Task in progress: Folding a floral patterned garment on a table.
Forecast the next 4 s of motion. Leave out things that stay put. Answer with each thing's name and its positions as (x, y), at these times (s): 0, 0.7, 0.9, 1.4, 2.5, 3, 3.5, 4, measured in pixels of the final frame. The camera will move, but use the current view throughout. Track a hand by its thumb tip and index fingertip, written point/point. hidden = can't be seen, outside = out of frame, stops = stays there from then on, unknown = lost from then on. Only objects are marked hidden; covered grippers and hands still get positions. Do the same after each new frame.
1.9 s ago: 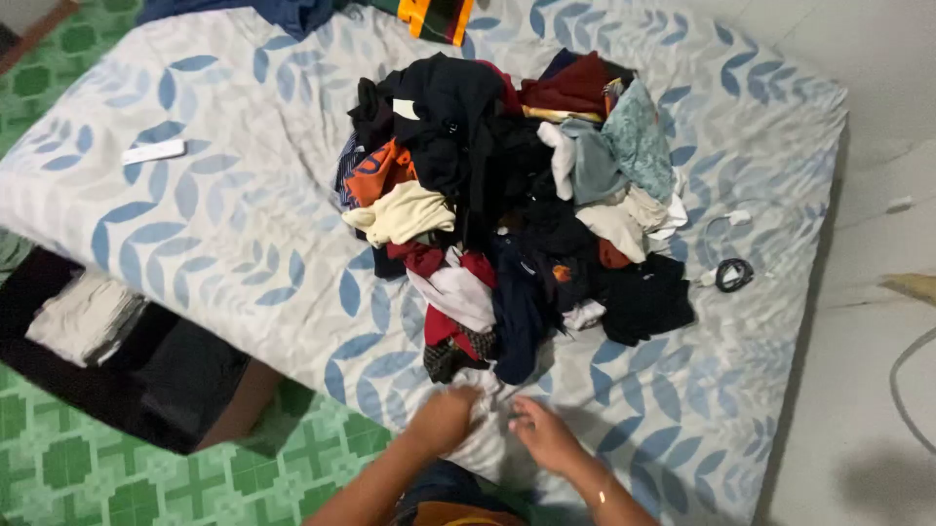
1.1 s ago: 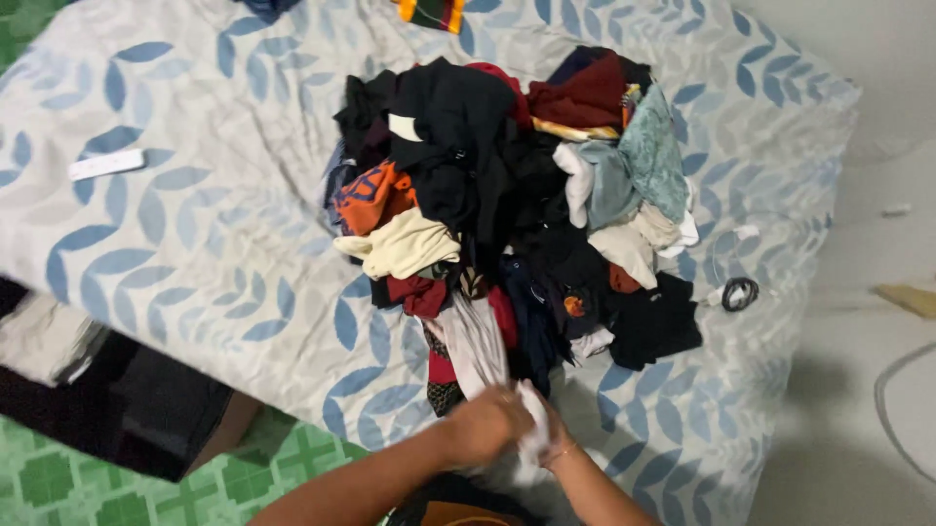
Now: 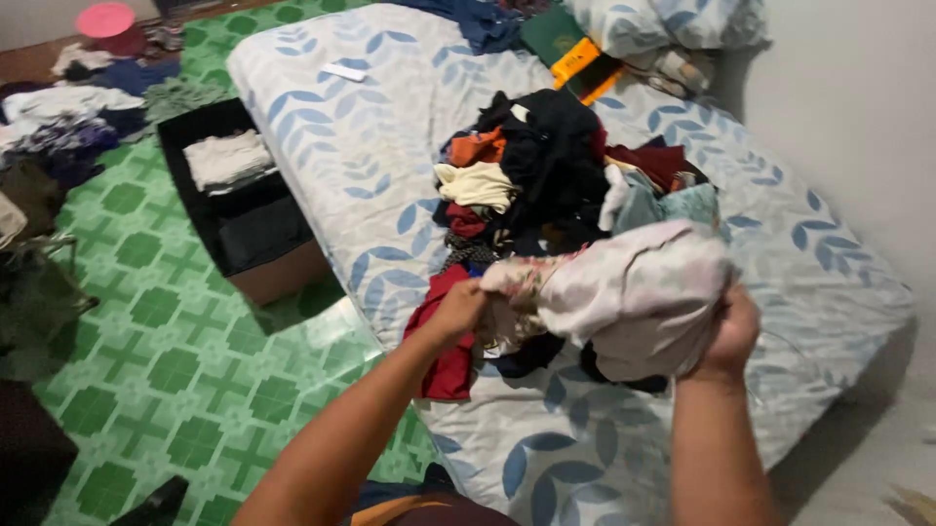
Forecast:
pink floral garment: (622, 297) (547, 328) (444, 304) (209, 518) outside outside outside outside
left hand: (490, 296)/(507, 295) (482, 296)/(502, 273) (341, 338)/(347, 303) outside/(72, 485) outside outside outside outside
right hand: (725, 279)/(704, 257) (610, 220)/(577, 222) (464, 180)/(445, 177) (203, 389)/(186, 402) outside outside outside outside

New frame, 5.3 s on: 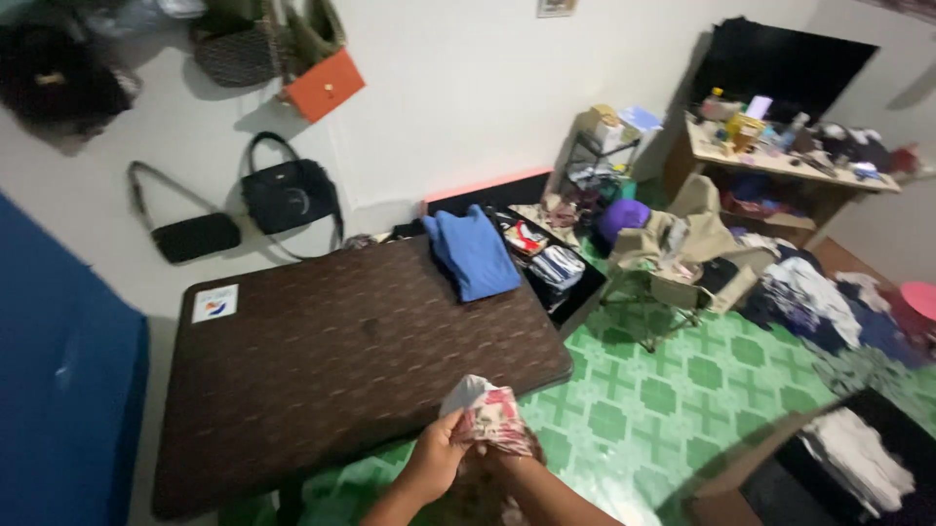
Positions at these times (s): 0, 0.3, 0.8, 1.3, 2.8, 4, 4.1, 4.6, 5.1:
pink floral garment: (490, 424) (497, 437) (490, 443) (496, 443) (455, 486) (436, 439) (441, 434) (440, 418) (434, 408)
left hand: (472, 447)/(482, 415) (502, 471)/(499, 431) (496, 473)/(503, 467) (516, 512)/(507, 503) (453, 442)/(458, 441) (409, 405)/(416, 385) (414, 417)/(419, 399) (395, 411)/(406, 388) (399, 445)/(416, 414)
right hand: (490, 398)/(474, 406) (483, 382)/(463, 393) (476, 414)/(460, 431) (471, 412)/(457, 409) (469, 474)/(461, 475) (477, 398)/(464, 397) (479, 377)/(468, 377) (491, 331)/(479, 335) (504, 296)/(481, 291)

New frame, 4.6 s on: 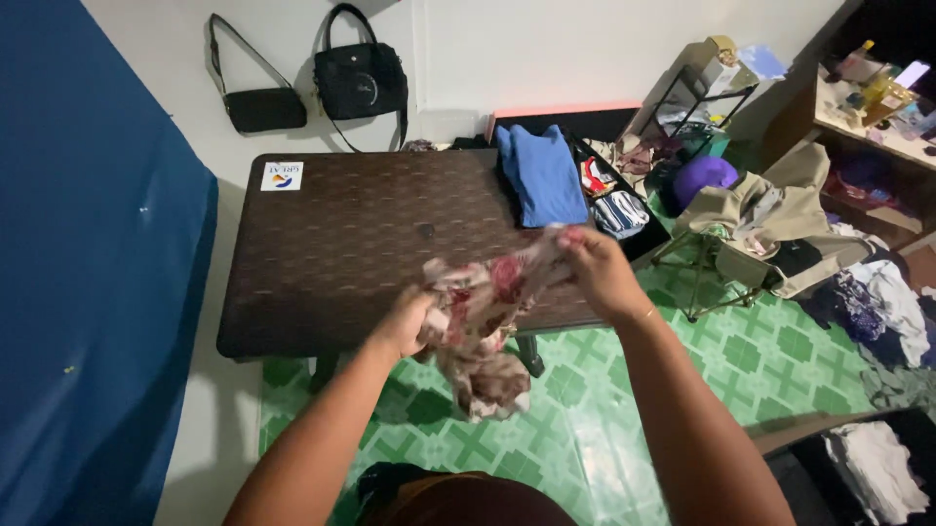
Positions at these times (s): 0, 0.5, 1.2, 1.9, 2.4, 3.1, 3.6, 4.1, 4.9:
pink floral garment: (487, 314) (489, 302) (498, 318) (465, 332) (455, 338) (506, 355) (504, 350) (506, 358) (393, 314)
left hand: (445, 297)/(457, 279) (447, 327)/(464, 305) (446, 401)/(451, 387) (434, 348)/(458, 331) (458, 318)/(471, 296) (509, 373)/(535, 340) (525, 377)/(511, 337) (526, 357)/(523, 353) (328, 282)/(324, 269)
right hand: (561, 242)/(547, 244) (595, 205)/(571, 195) (617, 170)/(602, 164) (558, 212)/(553, 219) (504, 281)/(502, 266) (500, 310)/(486, 302) (522, 298)/(494, 298) (515, 321)/(487, 327) (619, 224)/(607, 223)

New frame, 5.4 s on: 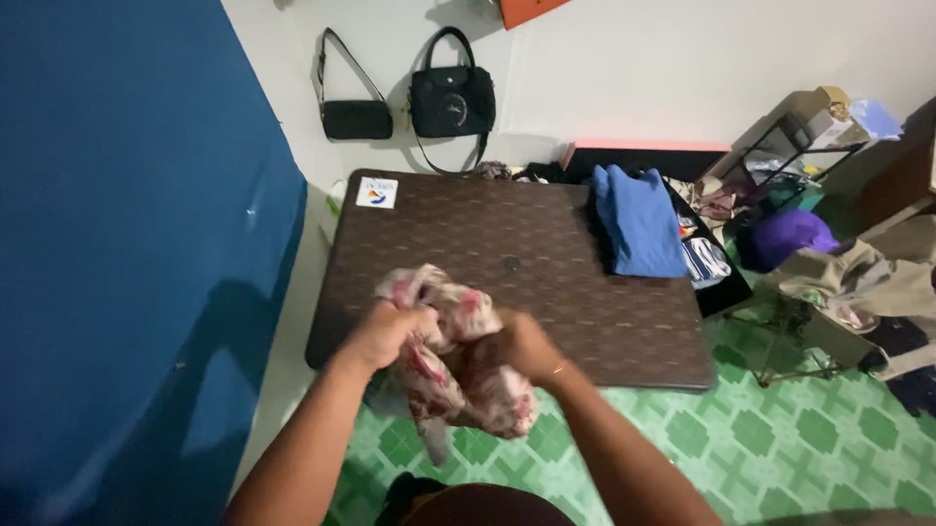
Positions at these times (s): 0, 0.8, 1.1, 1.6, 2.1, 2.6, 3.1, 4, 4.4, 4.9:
pink floral garment: (453, 358) (409, 271) (370, 226) (384, 252) (400, 268) (450, 267) (467, 274) (451, 278) (463, 274) (479, 287)
left hand: (432, 319)/(439, 304) (241, 225)/(240, 221) (124, 179)/(110, 157) (269, 176)/(283, 162) (378, 217)/(385, 193) (423, 287)/(415, 269) (411, 283)/(412, 270) (367, 234)/(369, 238) (388, 277)/(398, 265) (421, 327)/(430, 322)
right hand: (492, 340)/(484, 315) (566, 165)/(549, 166) (632, 94)/(615, 94) (540, 155)/(542, 141) (436, 202)/(427, 210) (504, 158)/(485, 164) (592, 176)/(572, 168) (590, 231)/(578, 214) (587, 216)/(572, 202) (596, 208)/(567, 199)

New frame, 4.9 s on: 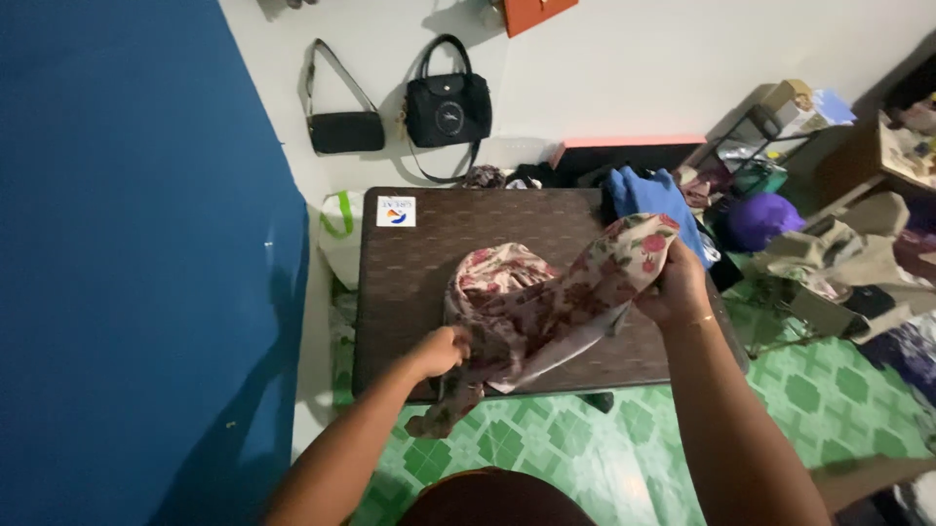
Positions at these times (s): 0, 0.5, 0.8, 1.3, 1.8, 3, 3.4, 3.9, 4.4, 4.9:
pink floral garment: (534, 310) (590, 331) (579, 333) (488, 333) (472, 360) (481, 369) (470, 318) (488, 235) (517, 224) (568, 171)
left hand: (467, 353)/(472, 345) (493, 339)/(505, 327) (523, 268)/(522, 258) (574, 210)/(546, 234) (445, 281)/(437, 266) (491, 349)/(488, 333) (466, 198)/(466, 200) (448, 114)/(444, 135) (373, 171)/(371, 166) (330, 126)/(330, 125)
right hand: (660, 228)/(629, 220) (781, 241)/(744, 236) (739, 256)/(712, 249) (553, 254)/(570, 228) (536, 231)/(531, 227) (505, 299)/(490, 296) (527, 340)/(511, 318) (546, 256)/(532, 263) (672, 101)/(656, 119) outside

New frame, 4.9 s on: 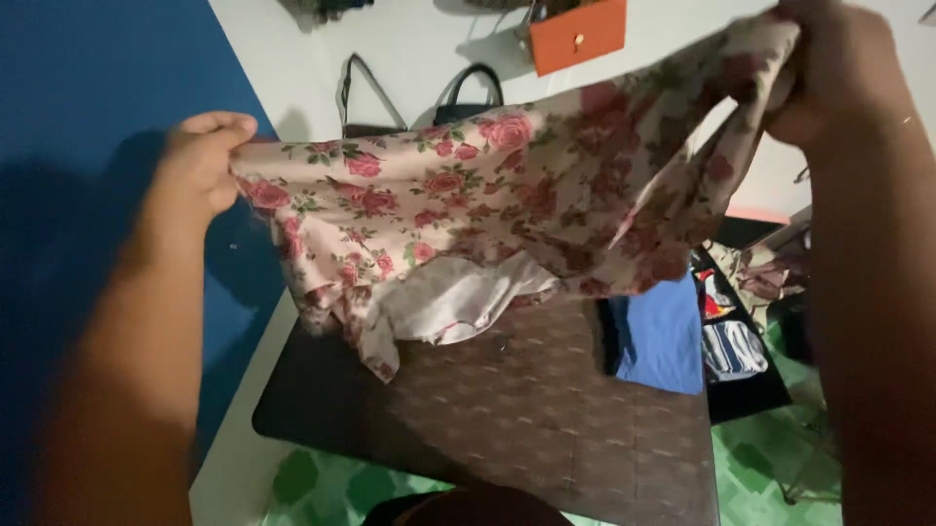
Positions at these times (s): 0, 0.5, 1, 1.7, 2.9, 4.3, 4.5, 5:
pink floral garment: (483, 219) (528, 194) (471, 265) (449, 260) (480, 262) (512, 279) (519, 256) (502, 260)
left hand: (250, 126)/(251, 125) (366, 151)/(357, 139) (513, 84)/(521, 78) (415, 86)/(420, 92) (396, 173)/(393, 163) (452, 262)/(452, 247) (425, 224)/(419, 219) (383, 165)/(388, 159)
right hand: (803, 14)/(769, 25) outside (553, 104)/(528, 90) (533, 276)/(531, 266) (606, 185)/(606, 182) (583, 193)/(571, 175) (640, 151)/(624, 151) (666, 161)/(656, 169)

